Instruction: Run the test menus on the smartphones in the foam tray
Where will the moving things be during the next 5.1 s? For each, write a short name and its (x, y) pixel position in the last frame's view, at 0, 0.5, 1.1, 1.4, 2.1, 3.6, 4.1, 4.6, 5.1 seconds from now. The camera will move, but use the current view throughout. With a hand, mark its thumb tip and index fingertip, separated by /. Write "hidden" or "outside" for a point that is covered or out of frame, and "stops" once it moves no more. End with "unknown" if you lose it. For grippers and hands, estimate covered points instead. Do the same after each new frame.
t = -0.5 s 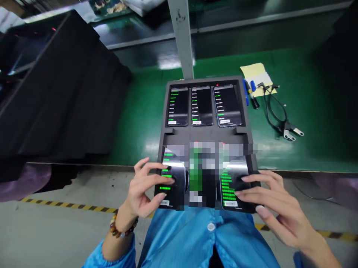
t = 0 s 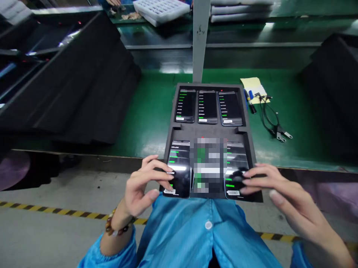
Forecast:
left hand: (161, 191)/(173, 179) (164, 175)/(171, 168) (163, 207)/(175, 195) (159, 184)/(171, 173) (173, 164)/(177, 150) (169, 217)/(179, 203) (175, 210)/(190, 198) (175, 189)/(191, 174) (178, 163)/(192, 150)
right hand: (265, 195)/(246, 185) (265, 205)/(247, 192) (243, 203)/(224, 183) (230, 170)/(217, 155) (208, 157)/(198, 147) (234, 212)/(214, 197) (237, 204)/(219, 189) (232, 183)/(217, 168) (229, 159)/(217, 146)

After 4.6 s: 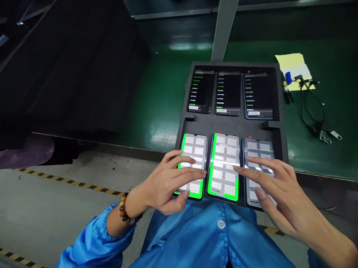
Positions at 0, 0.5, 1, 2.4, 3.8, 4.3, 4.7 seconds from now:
left hand: (187, 190)/(206, 175) (190, 161)/(208, 147) (192, 152)/(208, 138) (188, 151)/(198, 141) (162, 208)/(178, 198) (166, 198)/(181, 187) (174, 209)/(192, 196)
right hand: (257, 190)/(238, 171) (255, 161)/(239, 143) (258, 176)/(240, 158) (240, 152)/(225, 138) (243, 220)/(219, 203) (242, 215)/(220, 196) (250, 207)/(230, 189)

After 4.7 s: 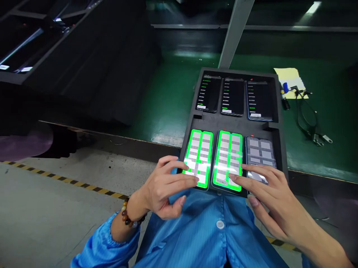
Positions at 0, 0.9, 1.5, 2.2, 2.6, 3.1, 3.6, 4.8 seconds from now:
left hand: (182, 195)/(200, 183) (189, 191)/(204, 180) (189, 185)/(203, 174) (182, 179)/(196, 167) (192, 184)/(206, 170) (184, 175)/(195, 165) (182, 173)/(194, 160) (200, 165)/(209, 153)
right hand: (252, 197)/(234, 179) (235, 191)/(219, 176) (248, 184)/(232, 168) (256, 183)/(240, 166) (238, 179)/(222, 166) (252, 180)/(237, 165) (251, 179)/(234, 164) (237, 162)/(222, 149)

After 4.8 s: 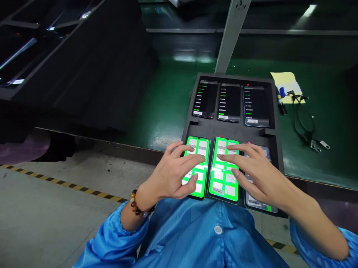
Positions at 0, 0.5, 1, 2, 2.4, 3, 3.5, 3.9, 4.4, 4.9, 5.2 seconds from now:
left hand: (196, 175)/(206, 162) (181, 161)/(190, 151) (195, 161)/(205, 149) (199, 145)/(208, 140) (214, 155)/(224, 149) (190, 122)/(196, 117) (184, 119)/(187, 113) stops
right hand: (233, 171)/(219, 158) (255, 165)/(240, 152) (250, 159)/(234, 146) (270, 215)/(250, 197) (274, 224)/(254, 203) (283, 237)/(263, 212) (306, 239)/(289, 212) (295, 204)/(280, 180) (284, 165)/(270, 148) (267, 158)/(255, 144) (277, 175)/(263, 158)

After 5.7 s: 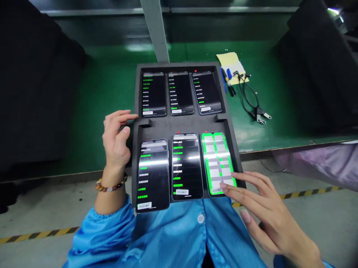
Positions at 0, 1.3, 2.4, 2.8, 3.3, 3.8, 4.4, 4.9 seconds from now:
left hand: (128, 127)/(136, 118) (129, 127)/(136, 119) (129, 128)/(137, 119) (129, 127)/(137, 120) (129, 127)/(138, 120) (129, 127)/(139, 120) (127, 140)/(135, 131) (130, 179)/(147, 172)
right hand: (243, 210)/(225, 192) (233, 180)/(221, 163) (223, 180)/(208, 165) (225, 173)/(212, 157) (220, 166)/(208, 150) (235, 149)/(224, 137) (241, 155)/(235, 139) (240, 177)/(225, 165)

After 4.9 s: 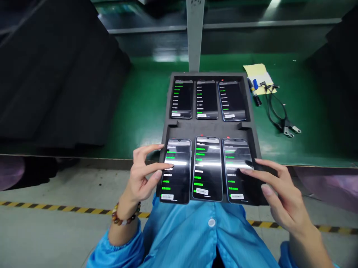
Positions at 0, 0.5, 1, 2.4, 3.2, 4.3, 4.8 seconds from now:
left hand: (158, 170)/(171, 166) (155, 161)/(167, 149) (162, 161)/(175, 151) (193, 188)/(204, 174) (191, 205)/(202, 191) (159, 172)/(171, 160) (157, 175)/(169, 162)
right hand: (261, 187)/(247, 172) (239, 181)/(224, 166) (257, 169)/(242, 154) (261, 176)/(249, 160) (254, 170)/(241, 154) (250, 174)/(236, 158) (258, 170)/(242, 155)

